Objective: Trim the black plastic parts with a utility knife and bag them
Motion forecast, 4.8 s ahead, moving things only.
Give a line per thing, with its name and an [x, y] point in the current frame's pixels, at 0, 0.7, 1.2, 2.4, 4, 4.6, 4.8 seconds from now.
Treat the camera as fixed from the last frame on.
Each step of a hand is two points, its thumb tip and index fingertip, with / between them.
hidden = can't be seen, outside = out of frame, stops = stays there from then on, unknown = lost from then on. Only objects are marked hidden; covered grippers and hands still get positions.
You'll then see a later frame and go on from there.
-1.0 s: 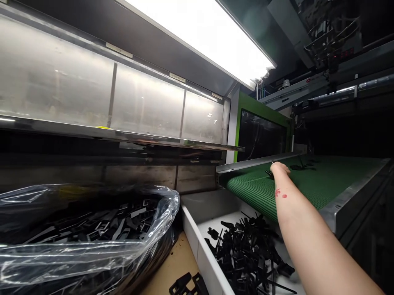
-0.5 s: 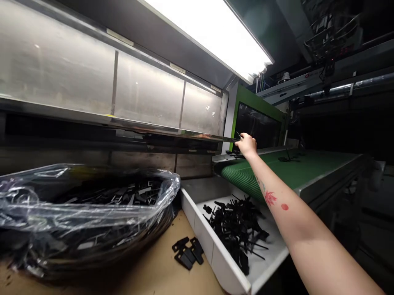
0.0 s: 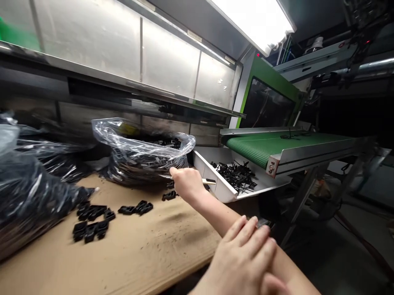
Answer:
utility knife: [198, 179] [179, 194] [192, 228] [365, 220] hidden [189, 255] [189, 256]
black plastic sprue: [171, 186] [167, 203] [171, 242] hidden hidden hidden hidden
black plastic buckle block: hidden hidden [162, 267] hidden [164, 257] stops
black plastic buckle block: hidden hidden [180, 255] hidden [148, 245] stops
flat tapered black plastic lever: hidden hidden [169, 226] hidden [180, 224] stops
left hand: [285, 291]/[280, 251] [225, 250]/[224, 222] [171, 271]/[166, 243] unknown
right hand: [172, 181]/[174, 175] [161, 199]/[162, 192] [179, 225]/[166, 232] [337, 199]/[328, 196] unknown

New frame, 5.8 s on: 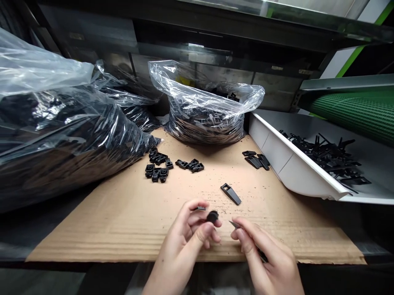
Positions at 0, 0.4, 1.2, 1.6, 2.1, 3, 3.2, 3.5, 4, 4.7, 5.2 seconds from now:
utility knife: [252, 244] [257, 243] [252, 246] [249, 252] [244, 258] [238, 241] [240, 245] [238, 229] [236, 229] [239, 234] [242, 249]
black plastic buckle block: [212, 218] [212, 227] [211, 228] [213, 234] [215, 239] [214, 225] [215, 226] [216, 227] [205, 228] [207, 227] [174, 218]
left hand: [213, 221]/[211, 206] [215, 231]/[219, 221] [214, 232]/[219, 224] [216, 236]/[223, 235] [215, 241]/[224, 239] [219, 236]/[217, 213] [219, 235]/[218, 212] [219, 237]/[221, 214] [209, 222]/[223, 218] [209, 231]/[216, 221] [187, 225]/[198, 215]
right hand: [241, 236]/[231, 225] [234, 239]/[225, 230] [232, 239]/[222, 234] [228, 240]/[232, 267] [222, 246]/[231, 276] [229, 241]/[218, 231] [230, 241]/[220, 248] [225, 225]/[222, 219] [225, 229]/[215, 223] [229, 231]/[217, 224] [232, 233]/[221, 230]

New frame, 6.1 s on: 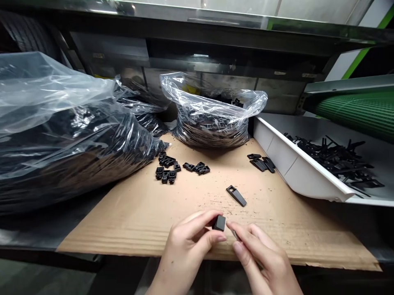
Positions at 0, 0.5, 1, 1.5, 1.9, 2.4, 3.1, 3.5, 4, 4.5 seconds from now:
utility knife: [251, 254] [255, 252] [249, 244] [257, 248] [254, 244] [254, 239] [258, 242] [256, 244] [262, 270] [261, 251]
black plastic buckle block: [217, 223] [219, 229] [218, 230] [221, 231] [231, 231] [226, 227] [222, 224] [222, 228] [225, 233] [229, 236]
left hand: [218, 227]/[224, 214] [216, 234]/[226, 223] [214, 234]/[224, 221] [218, 235]/[230, 226] [222, 235]/[229, 232] [223, 234]/[229, 216] [224, 227]/[232, 223] [221, 231]/[229, 223] [221, 235]/[233, 227] [215, 239]/[235, 232]
right hand: [238, 245]/[225, 227] [235, 242]/[223, 238] [238, 232]/[231, 247] [233, 237]/[231, 252] [239, 233]/[232, 221] [233, 230]/[229, 218] [239, 236]/[235, 226] [236, 233]/[238, 253] [233, 253]/[236, 281] [240, 236]/[239, 259]

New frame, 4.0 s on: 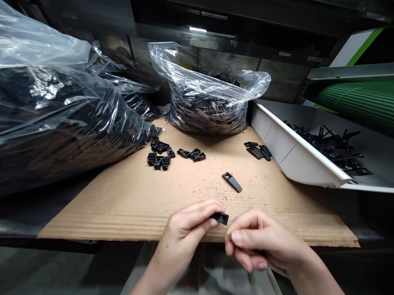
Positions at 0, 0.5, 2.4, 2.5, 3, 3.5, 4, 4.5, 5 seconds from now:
utility knife: [255, 252] [255, 235] [263, 211] [264, 211] [256, 222] [251, 228] [252, 222] [247, 220] [257, 233]
flat tapered black plastic lever: [232, 182] [232, 182] [233, 182] [232, 183] [205, 206] [204, 208] [204, 210] [207, 213] [216, 211]
left hand: [215, 221]/[228, 212] [209, 224]/[230, 218] [171, 205]/[176, 194] [199, 206]/[207, 205] [205, 209]/[213, 206] [205, 208]/[211, 214] [205, 213]/[212, 216] [208, 213]/[213, 208] [210, 209]/[212, 195]
right hand: [228, 237]/[229, 262] [235, 221]/[232, 242] [240, 189]/[239, 195] [238, 190]/[238, 199] [239, 214]/[229, 201] [223, 212]/[215, 214] [224, 203]/[220, 212] [224, 219]/[225, 236] [230, 224]/[226, 229]

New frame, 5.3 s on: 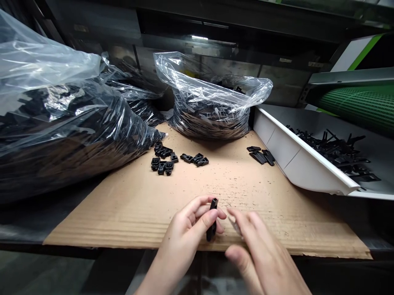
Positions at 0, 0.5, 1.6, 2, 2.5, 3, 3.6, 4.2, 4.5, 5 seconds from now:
utility knife: [247, 235] [253, 242] [255, 242] [266, 234] [239, 249] [243, 228] [234, 267] [250, 223] hidden hidden
flat tapered black plastic lever: [212, 220] [216, 217] [215, 220] [216, 224] [206, 225] [205, 229] [206, 225] [211, 125] hidden hidden
black plastic buckle block: [203, 162] [203, 162] [203, 162] [203, 162] [203, 162] [203, 162] [203, 162] [203, 162] [203, 162] [202, 183]
left hand: [217, 208]/[221, 201] [213, 215]/[225, 214] [211, 222]/[224, 218] [214, 224]/[224, 221] [205, 209]/[207, 235] [204, 215]/[205, 243] [205, 211]/[206, 235] [211, 121]/[217, 125] [234, 66]/[230, 54] [199, 185]/[209, 177]
right hand: [224, 245]/[223, 211] [234, 232]/[222, 224] [232, 228]/[221, 222] [242, 212]/[233, 212] [227, 240]/[211, 234] [233, 220]/[222, 227] [219, 252]/[222, 284] [242, 217]/[228, 207] unknown

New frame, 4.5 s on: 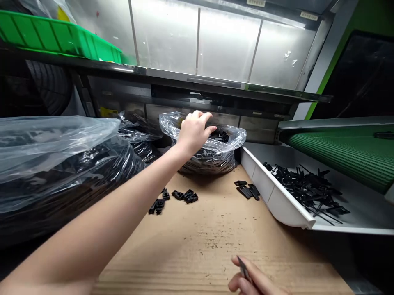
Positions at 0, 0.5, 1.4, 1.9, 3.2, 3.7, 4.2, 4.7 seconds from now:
utility knife: hidden hidden [236, 278] [235, 286] outside [245, 279] [240, 279] [239, 288]
black plastic buckle block: [192, 198] [193, 223] [211, 267] [210, 262] [209, 261] [204, 261] [206, 260] [205, 266]
left hand: [215, 129]/[213, 120] [190, 225]/[200, 216] [205, 272]/[217, 257] [209, 267]/[219, 260] [208, 265]/[217, 252] [205, 261]/[214, 250] [211, 264]/[214, 253] [210, 269]/[216, 264]

